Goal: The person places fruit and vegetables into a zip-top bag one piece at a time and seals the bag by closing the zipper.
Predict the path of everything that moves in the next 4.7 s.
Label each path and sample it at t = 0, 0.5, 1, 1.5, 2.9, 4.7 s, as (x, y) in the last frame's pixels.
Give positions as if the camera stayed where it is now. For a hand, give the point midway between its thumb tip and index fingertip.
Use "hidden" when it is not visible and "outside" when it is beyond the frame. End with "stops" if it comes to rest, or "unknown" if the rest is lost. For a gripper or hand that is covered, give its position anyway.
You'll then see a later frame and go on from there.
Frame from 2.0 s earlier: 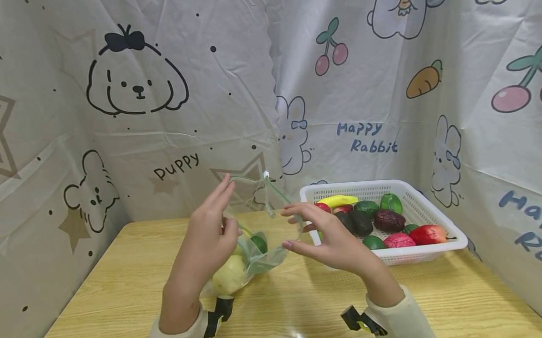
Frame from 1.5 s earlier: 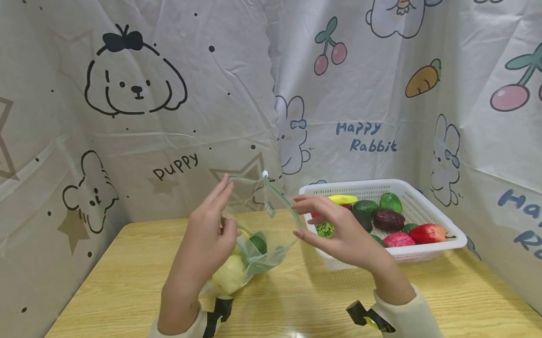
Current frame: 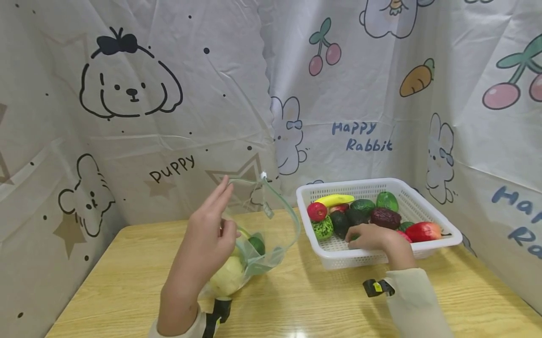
smooth dark green lime: (356, 240) (344, 213) (291, 216) (284, 229) (251, 266) (247, 269)
right hand: (339, 243) (325, 208) (282, 215) (272, 228) (279, 226) unknown

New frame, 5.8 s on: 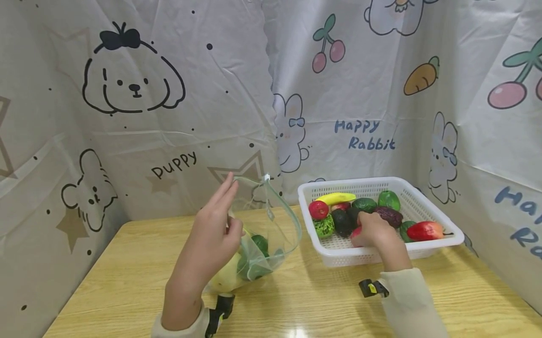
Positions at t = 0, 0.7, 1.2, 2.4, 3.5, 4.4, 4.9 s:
pink dragon fruit: (362, 236) (286, 221) (282, 231) (238, 236) (248, 239) stops
red and yellow pear: (425, 231) (425, 231) (425, 231) (425, 231) (425, 231) (416, 231) (391, 239)
right hand: (347, 230) (283, 220) (275, 229) (260, 234) (350, 187) (400, 220) (379, 229)

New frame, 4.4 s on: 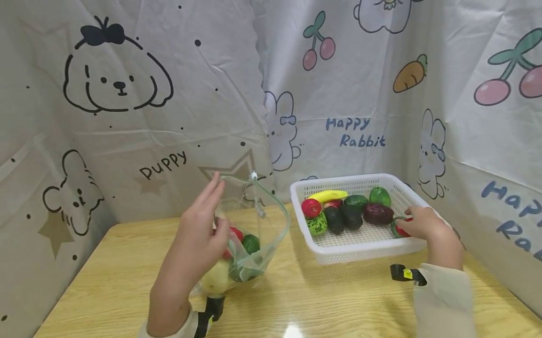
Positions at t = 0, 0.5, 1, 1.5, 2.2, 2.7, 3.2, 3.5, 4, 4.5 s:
clear zip-top bag: (246, 235) (245, 235) (245, 235) (245, 235) (244, 235) (244, 235) (245, 235) (246, 235) (234, 230) (227, 209)
smooth dark green lime: (241, 269) (242, 270) (241, 269) (241, 270) (240, 270) (240, 270) (241, 271) (242, 272) (236, 266) (252, 247)
pink dragon fruit: (233, 240) (233, 241) (233, 239) (233, 238) (233, 239) (233, 239) (234, 238) (232, 237) (219, 236) (217, 244)
red and yellow pear: (406, 227) (382, 236) (358, 240) (353, 239) (344, 209) (293, 200) (261, 234) (253, 239) (241, 231) (212, 225)
left hand: (220, 198) (220, 198) (220, 198) (220, 197) (220, 198) (220, 198) (221, 198) (222, 198) (202, 201) (185, 192)
right hand: (391, 216) (370, 226) (346, 232) (342, 236) (334, 206) (292, 201) (277, 209) (273, 216) (262, 198) (237, 158)

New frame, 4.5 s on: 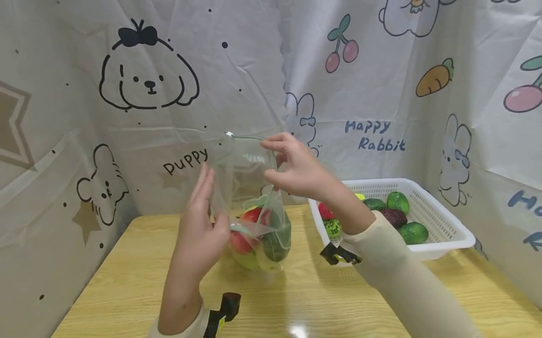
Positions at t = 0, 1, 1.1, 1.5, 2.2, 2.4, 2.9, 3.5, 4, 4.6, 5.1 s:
clear zip-top bag: (252, 207) (263, 229) (263, 229) (264, 231) (266, 230) (267, 230) stops
smooth dark green lime: (275, 244) (287, 257) stops
pink dragon fruit: (242, 239) (250, 245) (251, 245) (251, 248) (253, 248) (254, 247) (257, 246) (260, 247) (257, 249) stops
red and yellow pear: (257, 220) (275, 227) (275, 227) (276, 228) (277, 228) stops
small round red fruit: (326, 210) (326, 210) (328, 211) (328, 212) (330, 175) (316, 177) (295, 193) (295, 198) (266, 200) (260, 213) (259, 213)
left hand: (214, 188) (229, 195) (230, 195) (232, 198) (234, 198) (236, 198) stops
right hand: (262, 158) (312, 192) (315, 198) (317, 212) (319, 178) (307, 180) (286, 194) (288, 201) (283, 198) (282, 203) (326, 184)

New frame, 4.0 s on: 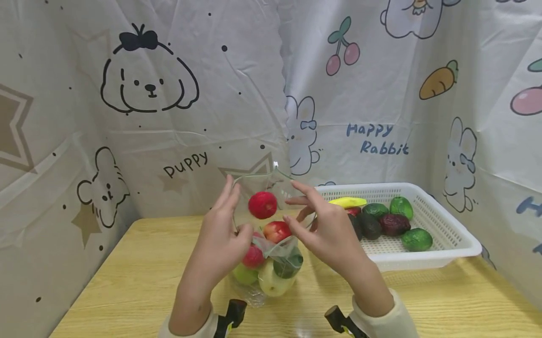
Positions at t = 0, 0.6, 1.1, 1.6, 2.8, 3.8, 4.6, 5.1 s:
small round red fruit: (263, 205) (257, 217) stops
bumpy green custard apple: (333, 235) (333, 235) (333, 235) (334, 229) (334, 238) (334, 205) (286, 199) (285, 200)
right hand: (280, 202) (279, 207) (325, 188) (326, 224) (321, 240) (321, 202) (280, 200) (278, 201)

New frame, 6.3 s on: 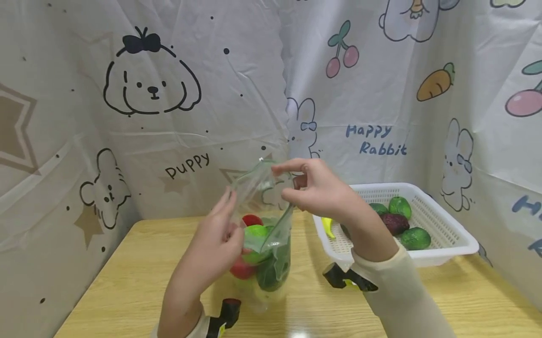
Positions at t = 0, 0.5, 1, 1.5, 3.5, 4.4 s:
clear zip-top bag: (261, 228) (255, 212) (264, 227) (263, 225) (268, 226) (268, 225)
smooth dark green lime: (272, 274) (272, 251) (285, 256) stops
pink dragon fruit: (243, 266) (240, 235) (253, 250) (250, 254) (254, 253) (254, 252)
small round red fruit: (252, 223) (253, 201) (264, 217) stops
bumpy green custard apple: (256, 239) (260, 221) (277, 225) stops
textured green lime: (415, 239) (415, 239) (415, 239) (415, 239) (410, 244) (400, 242)
left hand: (233, 203) (212, 186) (233, 196) (230, 198) (233, 199) (234, 197)
right hand: (275, 183) (285, 164) (277, 191) (277, 196) (394, 233) (384, 236)

